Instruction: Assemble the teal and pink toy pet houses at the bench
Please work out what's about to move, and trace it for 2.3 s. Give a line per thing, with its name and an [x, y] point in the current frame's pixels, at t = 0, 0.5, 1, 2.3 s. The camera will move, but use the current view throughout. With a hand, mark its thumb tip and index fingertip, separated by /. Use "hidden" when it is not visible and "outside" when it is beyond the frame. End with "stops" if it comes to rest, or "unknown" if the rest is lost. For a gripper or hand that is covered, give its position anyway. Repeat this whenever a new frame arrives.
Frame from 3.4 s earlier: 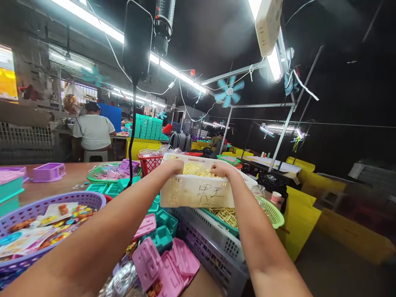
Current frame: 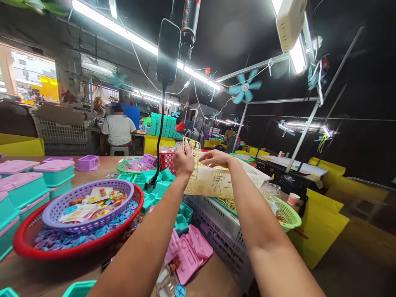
shiny gold plastic parts frame: [191, 157] [176, 176] hidden outside
pale yellow plastic parts frame: hidden [214, 147] outside outside
left hand: [186, 145]/[192, 150] [174, 152]/[181, 156] unknown
right hand: [201, 164]/[200, 162] [222, 152]/[220, 154] outside outside

